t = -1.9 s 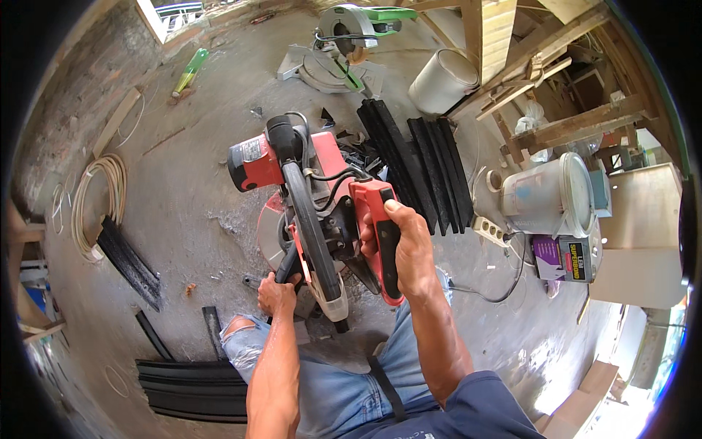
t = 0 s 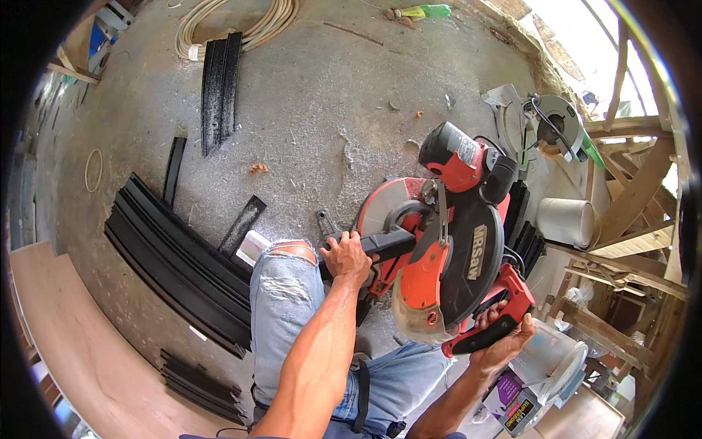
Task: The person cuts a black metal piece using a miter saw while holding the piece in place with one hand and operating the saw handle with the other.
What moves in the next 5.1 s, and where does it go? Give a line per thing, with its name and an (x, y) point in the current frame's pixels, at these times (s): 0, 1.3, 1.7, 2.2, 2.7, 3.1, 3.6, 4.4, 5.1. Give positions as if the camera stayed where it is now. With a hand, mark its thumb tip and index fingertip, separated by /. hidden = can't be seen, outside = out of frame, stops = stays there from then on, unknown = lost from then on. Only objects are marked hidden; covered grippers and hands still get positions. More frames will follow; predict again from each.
right hand: (531, 314)/(504, 305) (516, 317)/(487, 305) (513, 319)/(484, 307) (514, 323)/(487, 309) (510, 326)/(485, 310) (507, 328)/(481, 312) (505, 329)/(478, 313) (499, 327)/(470, 310) (496, 326)/(468, 308)

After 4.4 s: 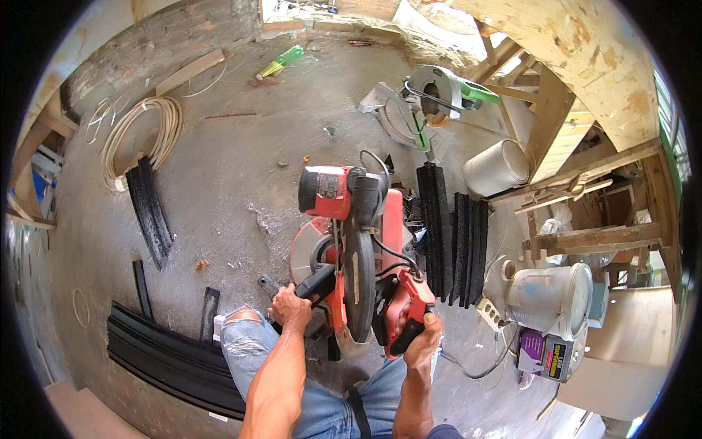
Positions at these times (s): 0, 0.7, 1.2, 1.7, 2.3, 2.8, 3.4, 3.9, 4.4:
right hand: (436, 313)/(407, 308) (430, 315)/(403, 307) (431, 315)/(405, 310) (432, 317)/(404, 309) (430, 319)/(403, 312) (428, 320)/(402, 312) stops

